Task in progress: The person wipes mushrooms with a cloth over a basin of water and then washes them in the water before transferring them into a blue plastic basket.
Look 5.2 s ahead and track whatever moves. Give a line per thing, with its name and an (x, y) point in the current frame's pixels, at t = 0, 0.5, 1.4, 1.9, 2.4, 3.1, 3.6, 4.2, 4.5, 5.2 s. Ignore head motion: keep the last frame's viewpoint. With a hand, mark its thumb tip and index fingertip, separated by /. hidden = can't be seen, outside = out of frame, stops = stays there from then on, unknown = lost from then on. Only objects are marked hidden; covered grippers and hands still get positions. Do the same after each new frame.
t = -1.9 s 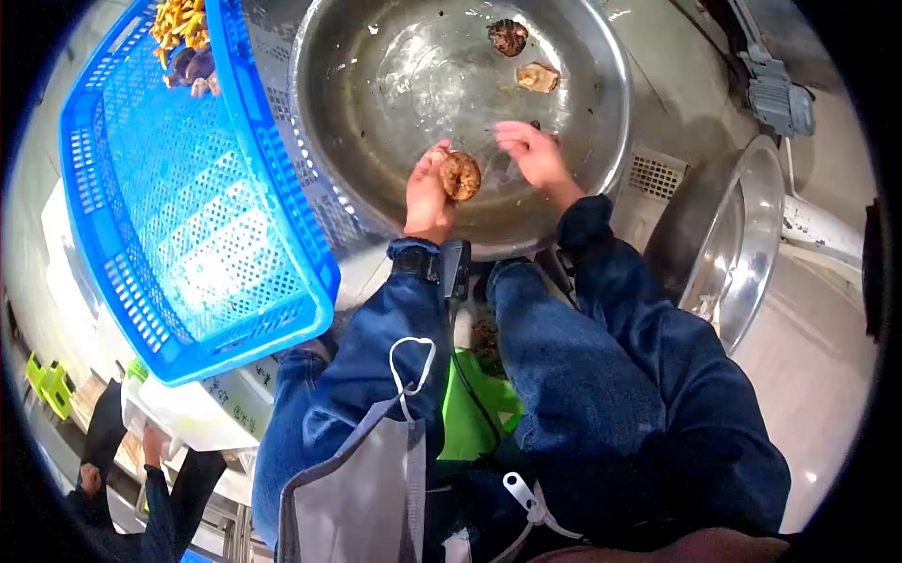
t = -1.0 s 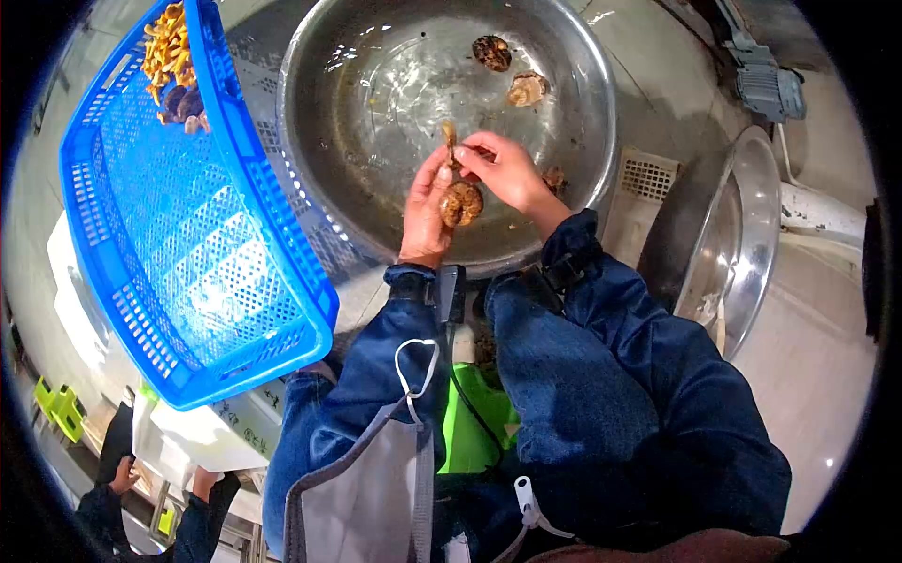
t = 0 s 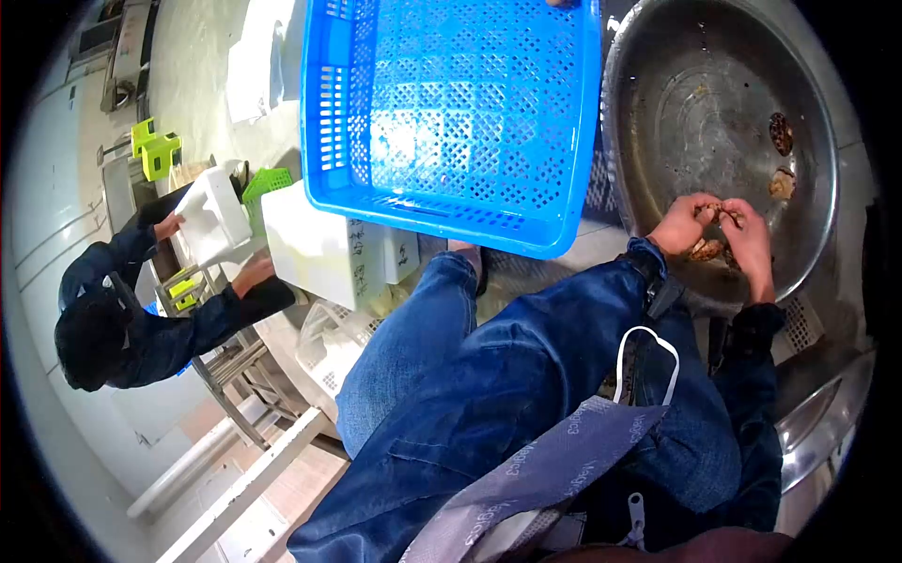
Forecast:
brown-capped mushroom with thin stem: (706, 245) (703, 244) (704, 227) (698, 227) (700, 239) (698, 245) (699, 240) (699, 243) (695, 229) (698, 241)
left hand: (713, 210)/(718, 207) (710, 207)/(717, 204) (707, 195)/(711, 190) (694, 194)/(697, 194) (701, 201)/(703, 213) (694, 206)/(696, 212) (699, 201)/(704, 211) (699, 199)/(704, 212) (690, 193)/(698, 200) (700, 203)/(703, 213)

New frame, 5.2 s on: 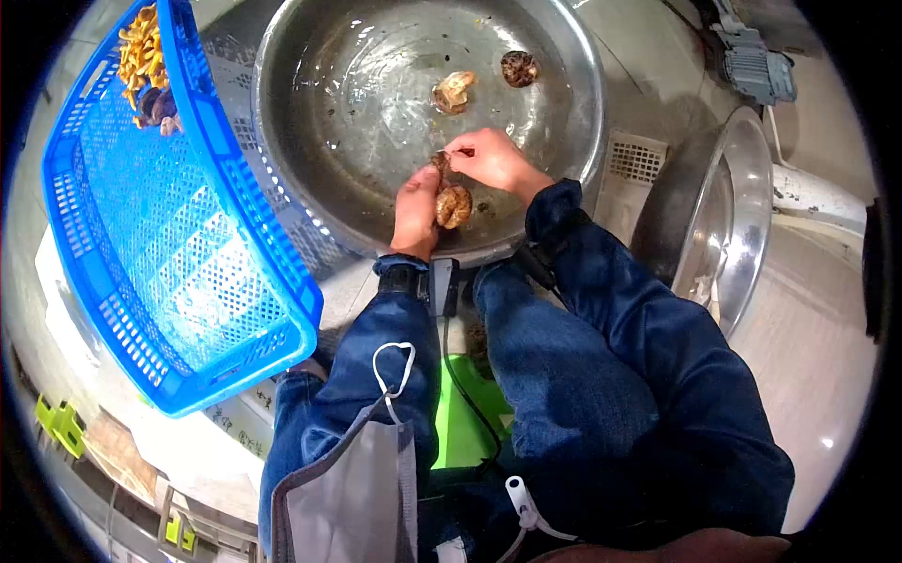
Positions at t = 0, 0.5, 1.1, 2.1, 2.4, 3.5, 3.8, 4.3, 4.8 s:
brown-capped mushroom with thin stem: (451, 204) (450, 204) (450, 195) (444, 196) (431, 194) (121, 128) (122, 122) (108, 143) (141, 127)
pale tan mushroom with thick stem: (452, 91) (452, 91) (452, 91) (452, 91) (452, 91) (428, 160) (428, 162) (423, 160) (435, 144)
left hand: (432, 168)/(444, 172) (432, 166)/(447, 167) (425, 162)/(439, 165) (418, 157)/(433, 156) (392, 157)/(423, 150) (144, 122)/(153, 115) (137, 146)/(133, 146) (117, 146)/(110, 137) (140, 139)/(127, 103)
right hand: (448, 161)/(450, 156) (463, 143)/(462, 143) (455, 145)/(451, 126) (468, 131)/(458, 128) (464, 141)/(455, 132) (424, 163)/(424, 147) (429, 160)/(428, 144) (429, 163)/(429, 147) (439, 157)/(442, 126)

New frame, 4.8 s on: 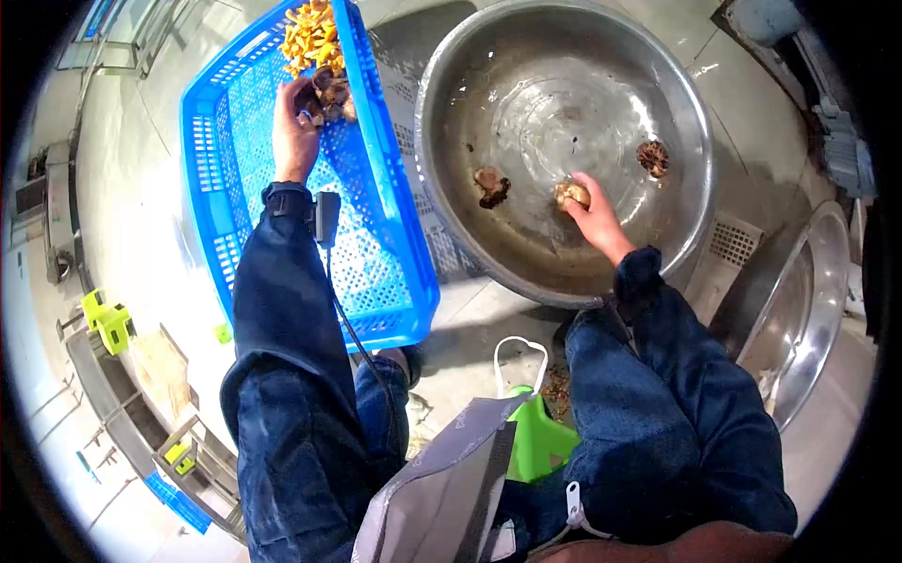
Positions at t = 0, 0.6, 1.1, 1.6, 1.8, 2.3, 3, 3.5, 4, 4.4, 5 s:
brown-capped mushroom with thin stem: (306, 104) (296, 116) (288, 125) stops
pale tan mushroom with thick stem: (571, 196) (566, 199) (548, 219) (543, 224) (541, 212) (537, 216) (567, 281) (546, 224) (573, 236) (566, 230) (556, 225)
left hand: (304, 114)/(297, 79) (307, 103)/(283, 80) (545, 215)/(526, 195) (534, 209)/(528, 202) (543, 219)/(520, 194) (522, 206)/(530, 195) (543, 211)/(558, 211) (516, 201)/(546, 196) (532, 204)/(556, 208) (531, 204)/(554, 210) (525, 201)/(550, 207)
right hand: (565, 205)/(572, 178) (563, 201)/(562, 184) (599, 176)/(589, 173) (583, 192)/(576, 184) (549, 202)/(542, 194) (590, 186)/(585, 176) (562, 225)/(546, 210) (589, 185)/(586, 179) (570, 204)/(566, 188) (564, 220)/(559, 210) (559, 215)/(560, 208)

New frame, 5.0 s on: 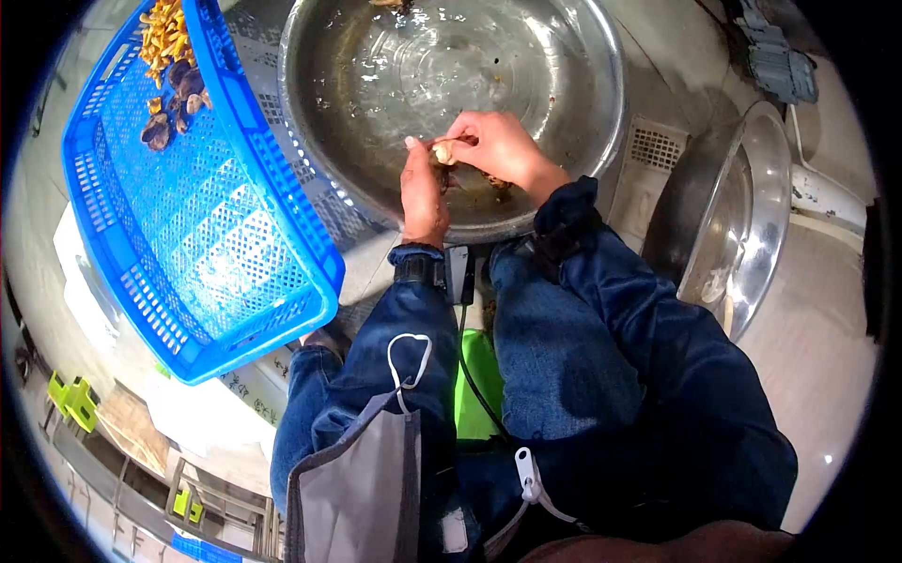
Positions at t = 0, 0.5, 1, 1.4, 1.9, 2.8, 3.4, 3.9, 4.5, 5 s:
pale tan mushroom with thick stem: (444, 156) (448, 155) (432, 154) (458, 163) (450, 162) (426, 143) (420, 148) (418, 144) (377, 36) (285, 50)
dark speckled round mushroom: (499, 182) (499, 182) (499, 182) (499, 182) (499, 182) (499, 182) (499, 182) (468, 179) (444, 178) (457, 184)
left hand: (412, 139)/(443, 140) (419, 140)/(445, 138) (409, 147)/(435, 143) (439, 144)/(468, 146) (440, 155)/(458, 147) (434, 137)/(421, 138) (377, 130)/(412, 113) (386, 129)/(408, 120) (400, 51)/(353, 37) (156, 74)/(143, 83)
right hand: (453, 146)/(453, 138) (456, 143)/(457, 138) (494, 111)/(486, 106) (462, 133)/(453, 133) (473, 147)/(464, 141) (462, 132)/(451, 105) (476, 129)/(474, 119) (435, 160)/(438, 133) (447, 185)/(439, 152) (460, 186)/(457, 164)

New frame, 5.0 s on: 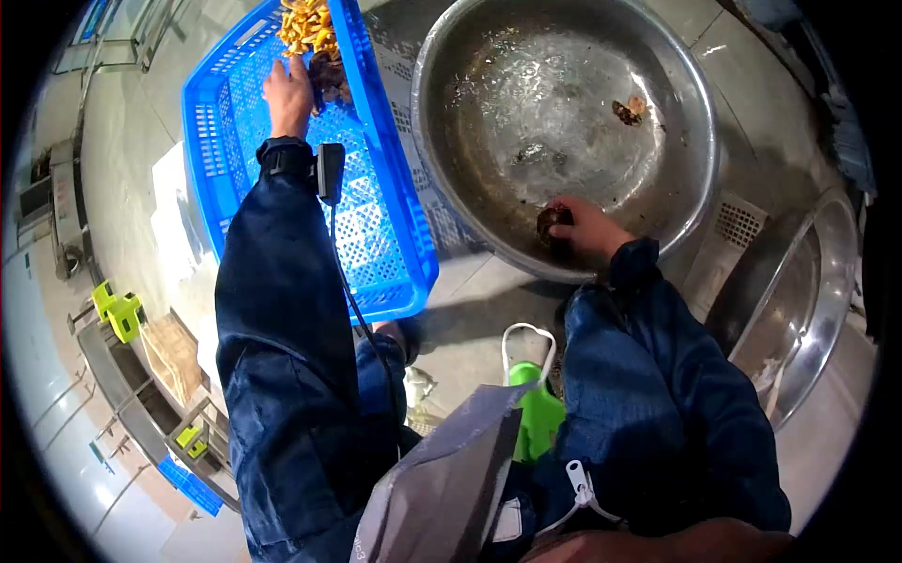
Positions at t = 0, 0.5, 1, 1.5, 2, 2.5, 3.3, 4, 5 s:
pale tan mushroom with thick stem: (426, 73) (359, 75) (307, 80) stops
dark speckled round mushroom: (554, 224) (572, 177) (543, 182) (556, 193) (555, 201) (563, 198) (562, 194) hidden (565, 198)
left hand: (297, 58)/(282, 61) (556, 174)/(525, 160) (542, 194)/(539, 172) (525, 181)/(549, 176) (515, 178)/(551, 179) (542, 179)/(561, 184) (544, 183)/(557, 176) (537, 178)/(568, 188) (577, 215)/(579, 200)
right hand: (554, 226)/(556, 206) (577, 181)/(570, 165) (581, 170)/(570, 161) (548, 190)/(558, 185) (559, 196)/(555, 183) (562, 197)/(561, 176) (566, 198)/(561, 172) (555, 181)/(549, 177) (577, 199)/(570, 182)

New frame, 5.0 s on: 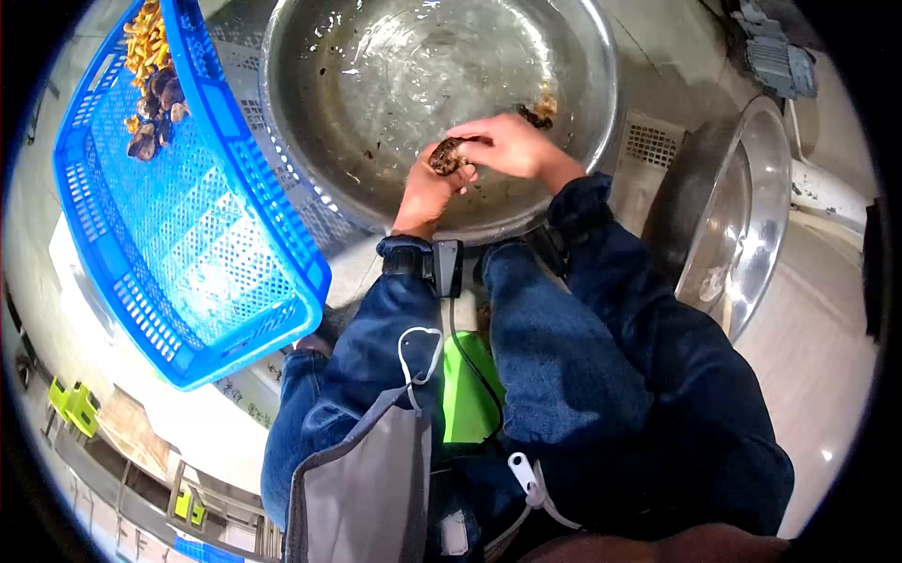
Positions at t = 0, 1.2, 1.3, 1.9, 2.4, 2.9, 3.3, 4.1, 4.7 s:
dark speckled round mushroom: (447, 156) (443, 160) (454, 154) (460, 156) (432, 163) (463, 170) (452, 162) (428, 148) (430, 143)
left hand: (469, 170)/(468, 152) (470, 165)/(463, 150) (472, 167)/(464, 150) (457, 151)/(456, 150) (399, 143)/(436, 137) (425, 134)/(469, 147) (459, 153)/(445, 132) (394, 137)/(426, 127) (394, 139)/(425, 124)
right hand: (464, 152)/(454, 135) (449, 138)/(452, 141) (455, 130)/(461, 138) (467, 126)/(468, 136) (437, 141)/(423, 136) (451, 121)/(449, 129) (443, 136)/(429, 133) (461, 117)/(437, 125) (442, 119)/(436, 108)

